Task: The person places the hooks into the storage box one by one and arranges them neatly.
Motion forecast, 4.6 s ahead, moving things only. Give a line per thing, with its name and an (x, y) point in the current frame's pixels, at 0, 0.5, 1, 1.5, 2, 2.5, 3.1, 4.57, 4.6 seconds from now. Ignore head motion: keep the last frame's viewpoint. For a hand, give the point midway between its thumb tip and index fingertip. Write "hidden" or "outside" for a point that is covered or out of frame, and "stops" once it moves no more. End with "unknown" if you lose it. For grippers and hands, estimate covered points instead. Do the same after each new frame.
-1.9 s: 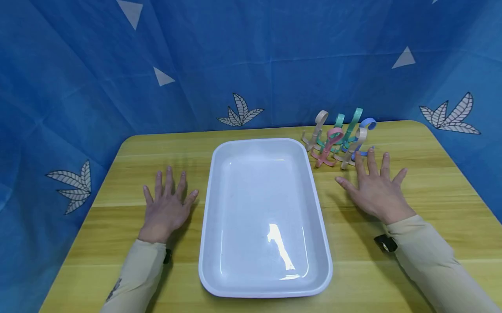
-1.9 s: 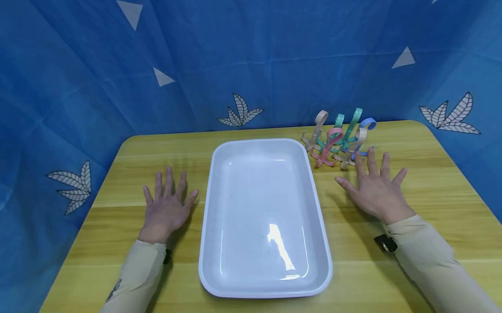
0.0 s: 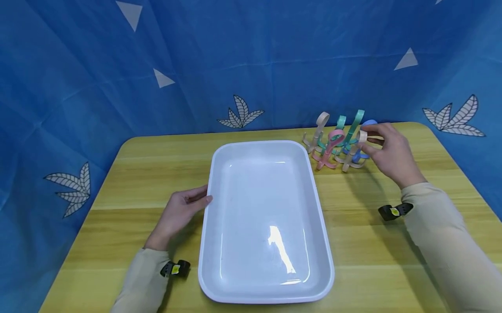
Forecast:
beige plastic hook: (354, 152) (358, 152) (361, 145) (345, 141) (315, 140) (290, 150) (264, 157) (240, 166) (240, 166)
right hand: (360, 136) (366, 135) (370, 128) (352, 122) (319, 121) (289, 132) (261, 141) (237, 153) (239, 152)

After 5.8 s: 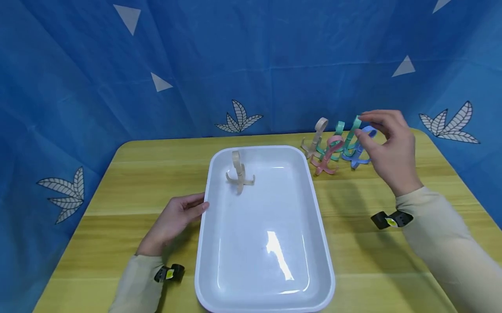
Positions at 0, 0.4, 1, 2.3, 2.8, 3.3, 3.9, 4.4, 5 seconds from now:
blue plastic hook: hidden hidden (360, 148) (376, 147) (377, 148) (378, 148) (358, 148) (335, 150) (305, 153)
right hand: (357, 126) (372, 122) (368, 125) (383, 127) (383, 129) (382, 128) (366, 130) (341, 133) (308, 136)

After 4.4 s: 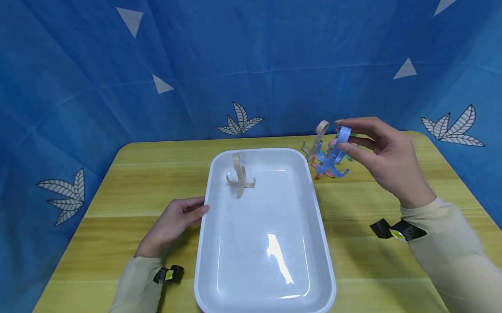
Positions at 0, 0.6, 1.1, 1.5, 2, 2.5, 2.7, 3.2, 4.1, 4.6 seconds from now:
blue plastic hook: (336, 152) (309, 155) (296, 164) (290, 170) stops
right hand: (343, 135) (309, 138) (292, 148) (286, 154) (285, 157) (289, 156) (302, 151) (335, 142) (340, 141) (342, 142)

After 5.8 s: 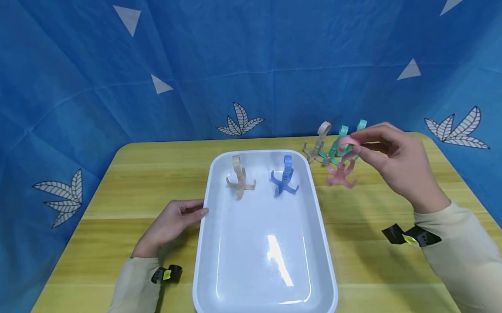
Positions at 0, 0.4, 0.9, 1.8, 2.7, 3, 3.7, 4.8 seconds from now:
pink plastic hook: (344, 163) (335, 173) (314, 183) (270, 197) (242, 205) stops
right hand: (353, 144) (343, 154) (320, 166) (271, 180) (243, 192) (239, 194) (249, 187) (334, 144)

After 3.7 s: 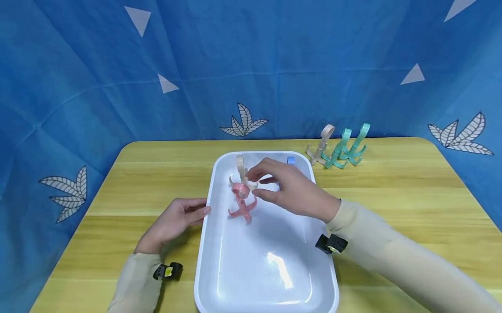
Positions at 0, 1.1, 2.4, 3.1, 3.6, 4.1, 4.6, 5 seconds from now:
green plastic hook: (358, 144) (358, 144) (358, 144) (360, 147) (358, 145) (366, 145) (381, 150) (381, 157)
right hand: (253, 185) (337, 145) (369, 118) (363, 124) (365, 127) (374, 126) (388, 133) (388, 141)

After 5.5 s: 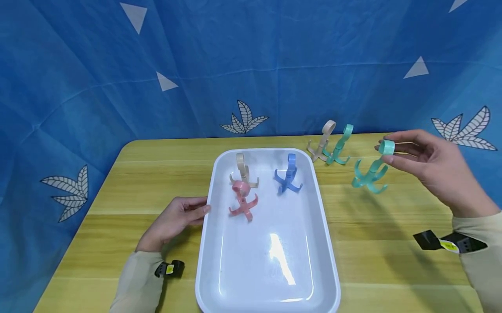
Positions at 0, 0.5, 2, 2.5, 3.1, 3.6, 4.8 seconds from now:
green plastic hook: (375, 167) (358, 178) (299, 199) (291, 202) stops
right hand: (383, 147) (371, 158) (303, 185) (290, 190) (291, 189) (306, 178) (348, 133)

